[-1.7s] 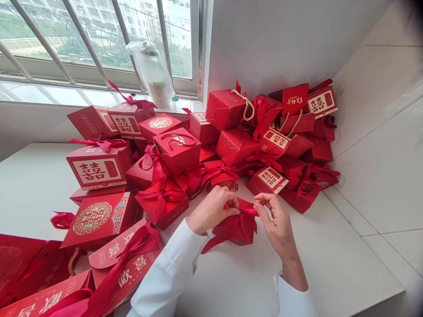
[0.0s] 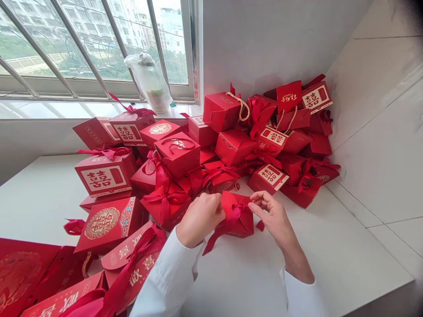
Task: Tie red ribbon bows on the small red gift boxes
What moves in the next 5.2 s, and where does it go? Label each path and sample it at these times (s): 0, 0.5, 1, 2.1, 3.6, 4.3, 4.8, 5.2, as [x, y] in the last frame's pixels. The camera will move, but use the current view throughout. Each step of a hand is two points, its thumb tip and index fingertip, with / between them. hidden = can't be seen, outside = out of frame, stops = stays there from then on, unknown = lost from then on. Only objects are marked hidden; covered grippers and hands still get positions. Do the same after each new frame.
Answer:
small red gift box with ribbon: [237, 216] [241, 217] [237, 217] [237, 216] [235, 218] [238, 222] stops
left hand: [218, 211]/[218, 216] [230, 219]/[230, 224] [217, 216]/[215, 214] [224, 215]/[214, 219] [228, 213]/[219, 219] [227, 218]/[215, 224] [241, 222]/[237, 222] [247, 211]/[250, 209]
right hand: [249, 202]/[251, 202] [250, 206]/[251, 202] [261, 204]/[260, 205] [262, 204]/[259, 201] [249, 205]/[252, 198] [251, 207]/[251, 200] stops

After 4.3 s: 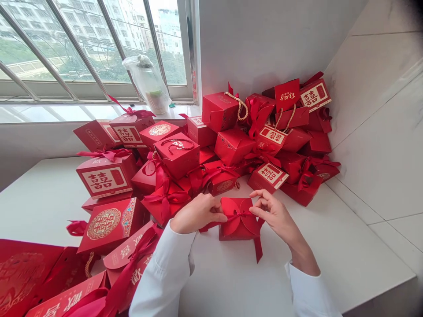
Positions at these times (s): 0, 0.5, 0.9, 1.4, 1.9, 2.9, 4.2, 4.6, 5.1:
left hand: [227, 217]/[215, 223] [240, 221]/[237, 220] [247, 209]/[249, 207] [246, 210]/[249, 200] [245, 207]/[249, 200] [248, 215]/[248, 208] [244, 203]/[247, 198] [239, 201]/[244, 195] [233, 197]/[240, 193]
right hand: [251, 205]/[250, 199] [249, 205]/[249, 199] [250, 204]/[249, 201] [250, 204]/[249, 198] [253, 202]/[253, 195] [256, 196]/[255, 187] [244, 203]/[245, 194] [245, 202]/[240, 200] [245, 203]/[243, 206]

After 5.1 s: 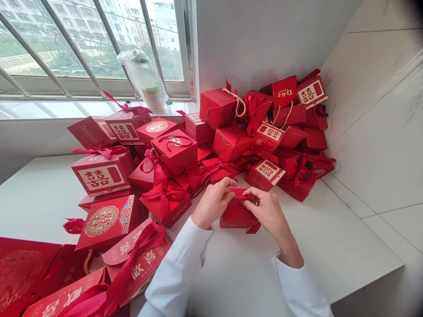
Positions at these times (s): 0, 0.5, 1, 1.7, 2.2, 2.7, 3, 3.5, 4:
left hand: [231, 193]/[238, 189] [235, 199]/[236, 187] [238, 198]/[236, 188] [232, 195]/[233, 184] [232, 195]/[231, 184] [236, 197]/[236, 185] [235, 194]/[233, 182] [235, 195]/[234, 188] [238, 198]/[238, 186]
right hand: [243, 199]/[241, 202] [241, 199]/[240, 201] [241, 200]/[242, 204] [244, 193]/[241, 202] [246, 196]/[244, 203] [241, 199]/[243, 200] [245, 198]/[245, 203] [244, 198]/[246, 203] [244, 197]/[247, 192]

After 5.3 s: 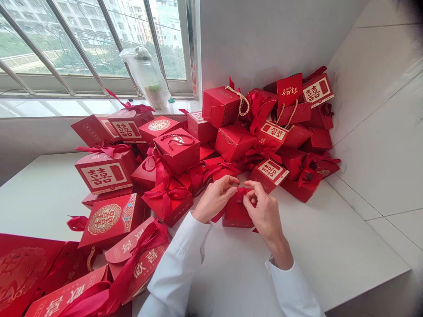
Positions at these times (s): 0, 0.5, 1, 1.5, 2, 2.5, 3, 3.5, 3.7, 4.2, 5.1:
left hand: [240, 190]/[241, 185] [240, 194]/[243, 186] [238, 195]/[244, 188] [241, 198]/[242, 189] [240, 195]/[238, 187] [243, 201]/[246, 192] [239, 197]/[241, 191] [237, 196]/[239, 188] [237, 195]/[239, 188] [238, 194]/[244, 196] [237, 197]/[243, 198]
right hand: [247, 196]/[244, 185] [245, 197]/[244, 188] [247, 198]/[242, 196] [249, 200]/[247, 191] [247, 199]/[248, 190] [248, 201]/[242, 195] [246, 200]/[243, 197] [246, 199]/[246, 193] [251, 196]/[249, 194] [250, 197]/[246, 197] [249, 197]/[245, 200]

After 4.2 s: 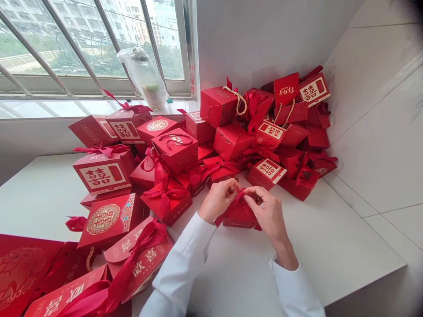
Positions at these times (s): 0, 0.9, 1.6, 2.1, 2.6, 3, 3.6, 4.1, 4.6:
left hand: [236, 193]/[242, 194] [235, 196]/[241, 197] [231, 190]/[233, 186] [230, 186]/[229, 187] [231, 190]/[233, 189] [232, 188]/[233, 187] [236, 193]/[236, 191] [226, 204]/[232, 208] [221, 211]/[220, 215]
right hand: [248, 195]/[244, 196] [247, 196]/[243, 199] [258, 198]/[256, 203] [262, 197]/[257, 194] [241, 204]/[231, 207] [249, 215]/[238, 218] [253, 198]/[252, 201] [254, 195]/[255, 193] [251, 190]/[252, 188]

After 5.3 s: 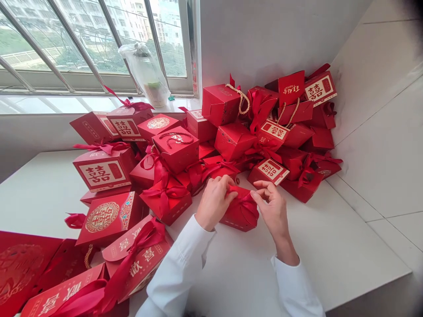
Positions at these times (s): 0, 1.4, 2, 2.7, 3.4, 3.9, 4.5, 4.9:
left hand: [236, 192]/[235, 192] [232, 193]/[235, 194] [240, 197]/[236, 203] [239, 192]/[238, 202] [237, 191]/[233, 195] [242, 185]/[235, 192] [240, 182]/[234, 189] [239, 179]/[233, 183]
right hand: [253, 191]/[254, 186] [253, 193]/[255, 186] [250, 197]/[252, 189] [254, 193]/[256, 186] [251, 188]/[250, 183] [256, 196]/[250, 194] [252, 197]/[248, 198] [237, 192]/[239, 193]

